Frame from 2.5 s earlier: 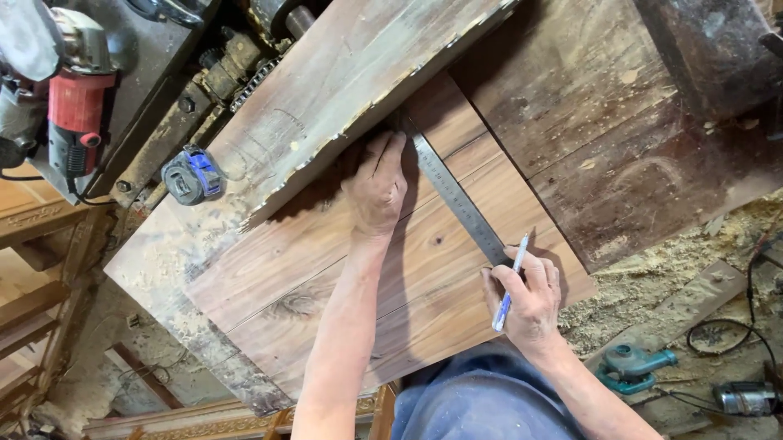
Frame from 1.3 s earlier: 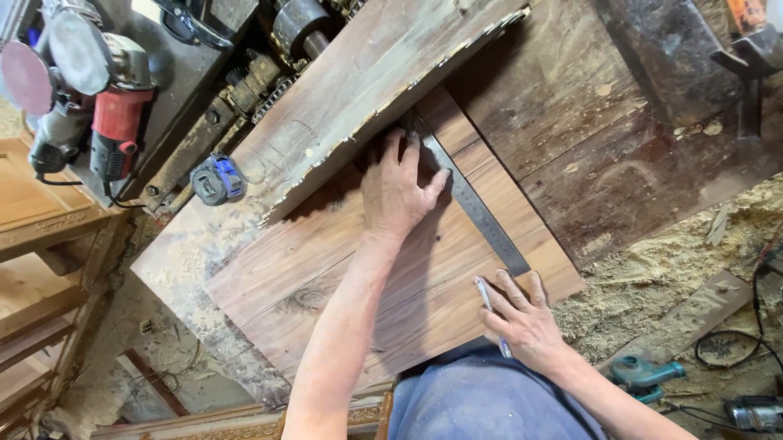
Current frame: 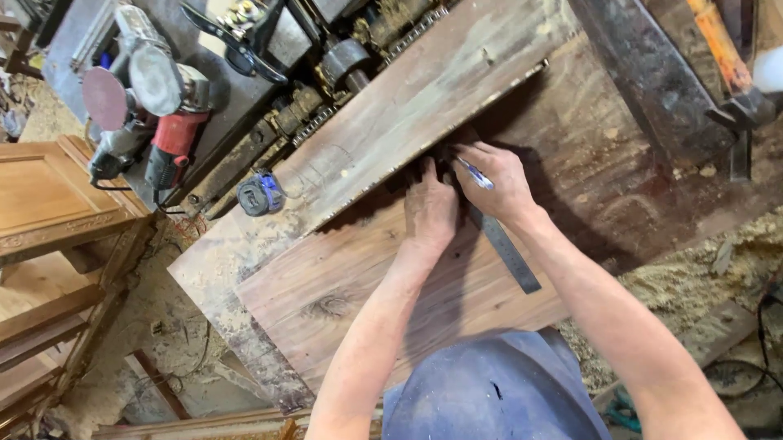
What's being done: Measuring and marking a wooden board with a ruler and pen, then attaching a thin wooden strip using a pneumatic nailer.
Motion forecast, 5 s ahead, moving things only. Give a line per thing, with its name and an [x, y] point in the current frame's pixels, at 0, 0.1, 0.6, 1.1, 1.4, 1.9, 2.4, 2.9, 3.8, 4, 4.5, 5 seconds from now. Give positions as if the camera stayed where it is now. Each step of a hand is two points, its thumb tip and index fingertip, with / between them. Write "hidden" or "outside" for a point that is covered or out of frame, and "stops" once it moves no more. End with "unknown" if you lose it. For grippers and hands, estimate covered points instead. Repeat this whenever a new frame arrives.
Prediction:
metal try square ruler: [492, 227] [489, 228] [486, 225] [486, 223] [490, 228] [487, 226] [470, 252] [422, 343] [497, 251] [497, 249] stops
white and blue pen: [473, 172] [478, 180] [521, 242] [521, 241] [467, 168] [584, 315] [546, 325] [628, 332] [580, 312] stops
left hand: [447, 173]/[434, 165] [444, 173]/[431, 162] [470, 207]/[440, 164] [470, 207]/[441, 165] [455, 180]/[433, 151] [469, 204]/[439, 162] [420, 247]/[408, 238] outside/[435, 439] [532, 345]/[541, 328] [536, 344]/[546, 328] stops
right hand: [453, 158]/[449, 158] [462, 166]/[457, 167] [502, 233]/[493, 225] [513, 251]/[526, 254] [456, 168]/[453, 162] [569, 306]/[551, 294] [540, 316]/[540, 323] [615, 321]/[609, 311] [549, 307]/[563, 301] stops

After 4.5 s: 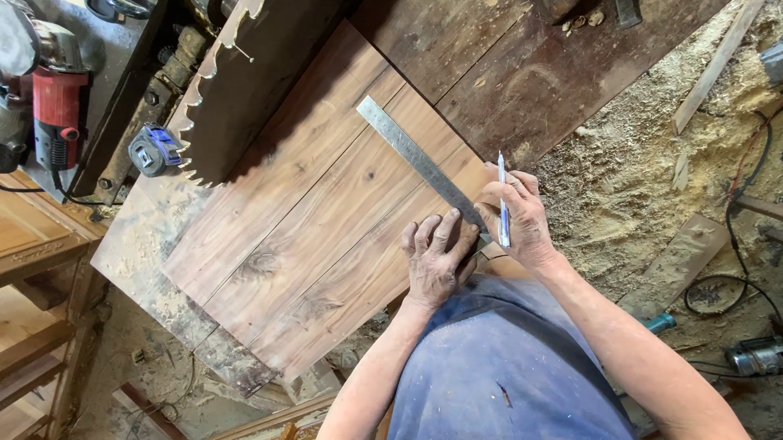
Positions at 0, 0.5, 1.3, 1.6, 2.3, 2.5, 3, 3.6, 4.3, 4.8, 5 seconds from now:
metal try square ruler: [422, 166] [422, 165] [420, 162] [420, 162] [463, 206] [501, 118] [470, 20] [498, 31] stops
white and blue pen: [503, 200] [503, 200] [485, 211] [496, 223] [538, 225] [556, 183] [492, 43] [470, 38] stops
left hand: [473, 254]/[476, 231] [471, 253]/[477, 230] [474, 256]/[474, 232] [480, 255]/[475, 231] [481, 287]/[499, 268] [524, 276]/[537, 261] [379, 331]/[365, 314] [316, 345]/[299, 332] [328, 286]/[317, 274] [440, 255]/[430, 240] [449, 256]/[439, 241]
right hand: [475, 205]/[481, 193] [476, 204]/[481, 194] [461, 203]/[457, 192] [476, 216]/[465, 208] [498, 229]/[494, 215] [519, 177]/[522, 172] [503, 52]/[499, 36] [502, 94]/[501, 59] [673, 100]/[684, 78] outside outside

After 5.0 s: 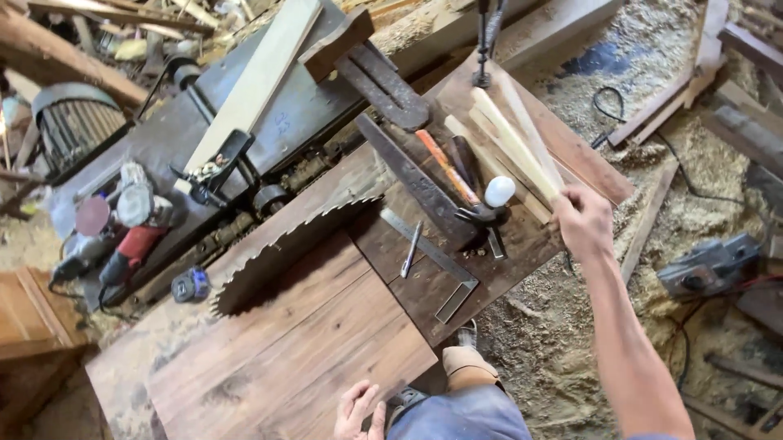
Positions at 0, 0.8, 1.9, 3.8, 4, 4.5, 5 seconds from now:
thin pale wooden strip: [531, 134] outside outside outside outside outside outside
left hand: [381, 402]/[375, 388] outside outside outside outside outside outside
right hand: [557, 200]/[550, 202] outside [152, 394]/[149, 379] unknown

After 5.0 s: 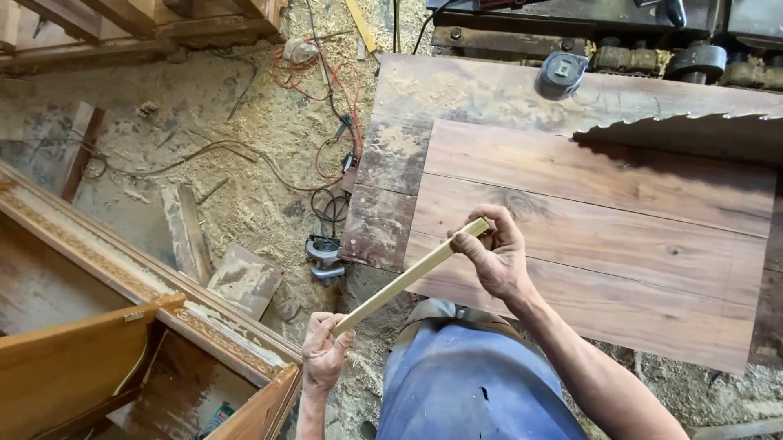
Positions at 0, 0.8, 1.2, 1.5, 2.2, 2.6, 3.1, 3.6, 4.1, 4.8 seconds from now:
thin pale wooden strip: [406, 277] [427, 206] [446, 197] [448, 190] [447, 184] [447, 181] [448, 180] [449, 190] [447, 183] [445, 184]
left hand: [351, 333]/[348, 318] [417, 153]/[422, 152] [452, 149]/[452, 130] [455, 144]/[460, 119] [454, 143]/[460, 119] [455, 146]/[462, 119] [456, 145]/[457, 128] unknown
right hand: [458, 238]/[471, 220] [431, 276]/[438, 259] [433, 262]/[443, 267] [433, 253]/[440, 263] [428, 246]/[437, 259] [424, 247]/[435, 262] [426, 248]/[435, 262] [422, 248]/[438, 249] stops

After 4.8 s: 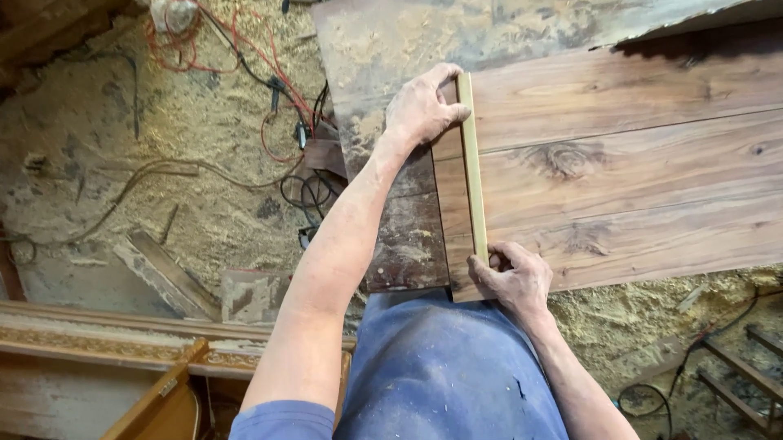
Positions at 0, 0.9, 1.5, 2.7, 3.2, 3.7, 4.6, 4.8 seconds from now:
thin pale wooden strip: [472, 169] [478, 173] [490, 165] [472, 171] [473, 183] [473, 194] [483, 181] [483, 182]
left hand: [465, 112]/[460, 75] [458, 170]/[443, 145] [336, 306]/[339, 285] [337, 44]/[345, 32] outside unknown
right hand: [474, 260]/[487, 252] [488, 219]/[479, 189] [497, 217]/[496, 174] [487, 214]/[474, 179] unknown

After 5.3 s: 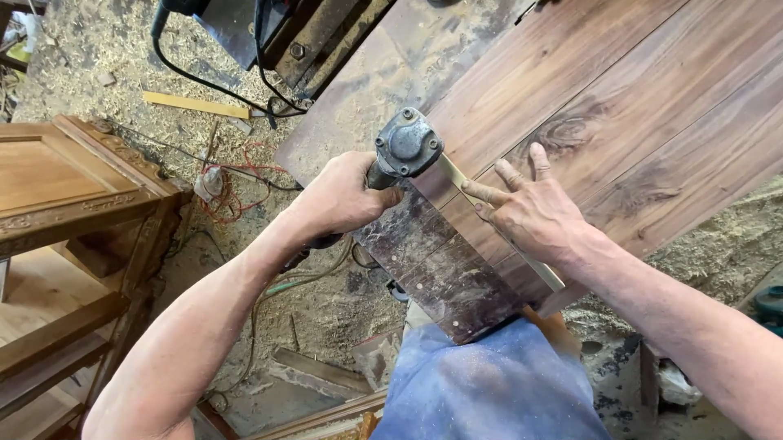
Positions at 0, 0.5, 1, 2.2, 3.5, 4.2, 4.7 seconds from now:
thin pale wooden strip: [489, 214] [487, 209] [487, 206] [483, 200] [454, 193] [460, 188] [472, 193]
gray pneumatic nailer: [404, 148] [442, 201] [427, 214] [458, 188] [408, 267] [418, 222] [491, 273]
left hand: [404, 194]/[396, 187] [432, 233]/[429, 218] [419, 245]/[420, 234] [454, 245]/[447, 233] [438, 311]/[435, 277] [448, 274]/[441, 230] [503, 318]/[487, 282]
right hand: [510, 222]/[481, 213] [513, 230]/[478, 207] [513, 232]/[482, 214] [426, 149]/[430, 105] [422, 157]/[415, 119] [425, 153]/[419, 115] [431, 157]/[421, 115]

